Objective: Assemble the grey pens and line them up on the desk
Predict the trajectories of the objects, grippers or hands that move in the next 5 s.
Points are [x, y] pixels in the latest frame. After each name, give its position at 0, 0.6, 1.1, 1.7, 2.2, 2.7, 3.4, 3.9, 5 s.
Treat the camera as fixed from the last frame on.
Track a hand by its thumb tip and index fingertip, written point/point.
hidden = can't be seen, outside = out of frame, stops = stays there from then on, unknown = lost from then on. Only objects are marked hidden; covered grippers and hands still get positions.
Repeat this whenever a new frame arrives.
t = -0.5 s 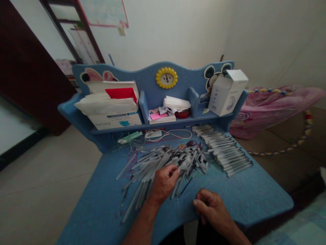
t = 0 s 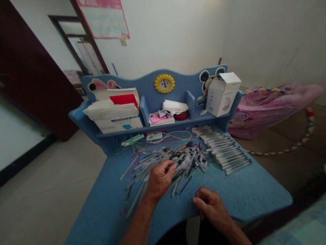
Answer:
grey pen barrel: hidden hidden hidden hidden [160, 176] [159, 160] [163, 169] [165, 172] [169, 180]
left hand: [175, 166]/[176, 167] [168, 194]/[171, 194] [167, 194]/[170, 194] [171, 198]/[172, 199] [160, 179]/[161, 178] [158, 155]/[162, 153] [164, 163]/[166, 166] [166, 164]/[169, 168] [176, 176]/[176, 180]
right hand: [193, 199]/[200, 206] [195, 201]/[202, 210] [195, 201]/[201, 210] [195, 201]/[201, 211] [191, 202]/[197, 210] [193, 180]/[196, 186] [193, 161]/[193, 167] unknown

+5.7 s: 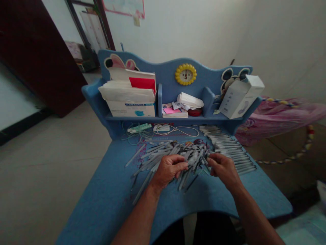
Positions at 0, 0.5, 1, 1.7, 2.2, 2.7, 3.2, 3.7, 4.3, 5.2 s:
grey pen barrel: [183, 173] [185, 171] [185, 170] [185, 173] [185, 173] [185, 173] [185, 173] [190, 178] [192, 176] [193, 176]
small dark pen tip: hidden hidden hidden hidden hidden hidden hidden [209, 161] [202, 165] [202, 170]
left hand: [188, 164]/[188, 165] [189, 164]/[188, 164] [189, 163]/[189, 166] [190, 165]/[189, 167] [190, 166]/[189, 167] [190, 166]/[190, 168] [191, 167]/[190, 170] [194, 173]/[193, 176] [194, 178]/[195, 183] [195, 181]/[193, 187]
right hand: [208, 159]/[206, 160] [216, 165]/[215, 166] [215, 161]/[213, 161] [212, 158]/[213, 161] [213, 158]/[214, 161] [212, 159]/[214, 163] [215, 157]/[214, 160] [210, 163]/[211, 160] [203, 166]/[202, 164] [204, 172]/[201, 174]

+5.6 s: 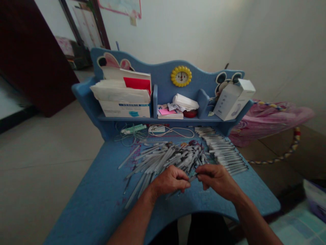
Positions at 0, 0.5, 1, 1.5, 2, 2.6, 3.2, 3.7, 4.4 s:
grey pen barrel: [188, 180] [190, 185] [190, 187] [191, 186] [191, 186] [191, 184] [192, 186] [194, 186] [182, 178]
small dark pen tip: [196, 176] [198, 181] [198, 182] [200, 181] [198, 182] [199, 180] hidden hidden hidden
left hand: [190, 187]/[187, 192] [189, 192]/[189, 194] [190, 194]/[190, 195] [190, 194]/[190, 195] [191, 193]/[190, 194] [190, 192]/[190, 192] [193, 195]/[191, 191] [191, 193]/[194, 194] [190, 173]/[188, 176]
right hand: [198, 177]/[195, 176] [199, 182]/[198, 186] [198, 181]/[201, 190] [199, 179]/[203, 188] [198, 180]/[200, 184] [198, 179]/[198, 183] [198, 178]/[204, 193] [201, 176]/[207, 192] [205, 171]/[205, 178]

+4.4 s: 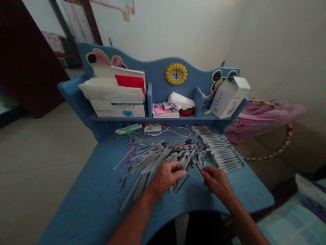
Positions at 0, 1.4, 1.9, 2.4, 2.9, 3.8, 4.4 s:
grey pen barrel: [178, 178] [172, 165] [171, 164] [171, 162] [173, 165] [177, 169] [177, 168]
left hand: [186, 173]/[184, 176] [176, 157]/[174, 163] [175, 157]/[173, 161] [173, 156]/[171, 160] [173, 156]/[172, 160] [176, 164]/[175, 164] [177, 164]/[177, 165]
right hand: [201, 170]/[201, 177] [200, 170]/[197, 168] [212, 166]/[209, 163] [212, 169]/[208, 169] [186, 187]/[188, 188] [187, 181]/[189, 183] [189, 181]/[187, 181]

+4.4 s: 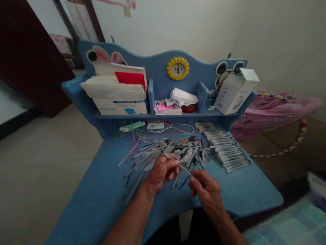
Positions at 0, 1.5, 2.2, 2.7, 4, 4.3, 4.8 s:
grey pen barrel: [179, 165] [180, 180] [181, 182] [214, 130] hidden hidden hidden
left hand: [179, 162]/[179, 163] [183, 162]/[179, 170] [189, 168]/[182, 179] [182, 160]/[180, 169] [178, 157]/[176, 163] [181, 159]/[179, 166] [183, 161]/[180, 167]
right hand: [191, 179]/[190, 178] [191, 181]/[179, 171] [196, 167]/[189, 167] [222, 131]/[219, 131] [212, 147]/[210, 149] [205, 170]/[202, 174] [198, 163]/[198, 169]

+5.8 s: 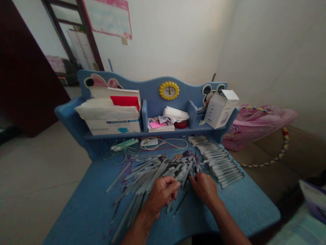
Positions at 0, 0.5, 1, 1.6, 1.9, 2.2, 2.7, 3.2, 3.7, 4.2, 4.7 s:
thin pen refill: hidden [195, 178] [182, 197] [179, 199] [178, 199] [177, 198] [177, 197] [178, 199] [181, 204] [172, 190] [172, 190]
grey pen barrel: hidden hidden hidden [196, 176] [198, 176] [204, 175] [200, 180] [191, 182] [190, 185] [188, 204] [185, 209]
left hand: [181, 182]/[178, 191] [181, 183]/[178, 191] [181, 183]/[182, 186] [177, 180]/[177, 187] [176, 180]/[176, 187] [177, 180]/[176, 187] [176, 178]/[175, 185] [177, 180]/[177, 182] [182, 184]/[181, 189] [169, 173]/[167, 177] [166, 172]/[165, 175]
right hand: [192, 177]/[195, 184] [198, 180]/[198, 187] [187, 209]/[187, 219] [199, 181]/[201, 183] [204, 181]/[203, 184] [212, 180]/[210, 178] [205, 183]/[201, 184] [205, 185]/[206, 182] [194, 183]/[194, 180] [192, 216]/[195, 226] [193, 223]/[193, 231]

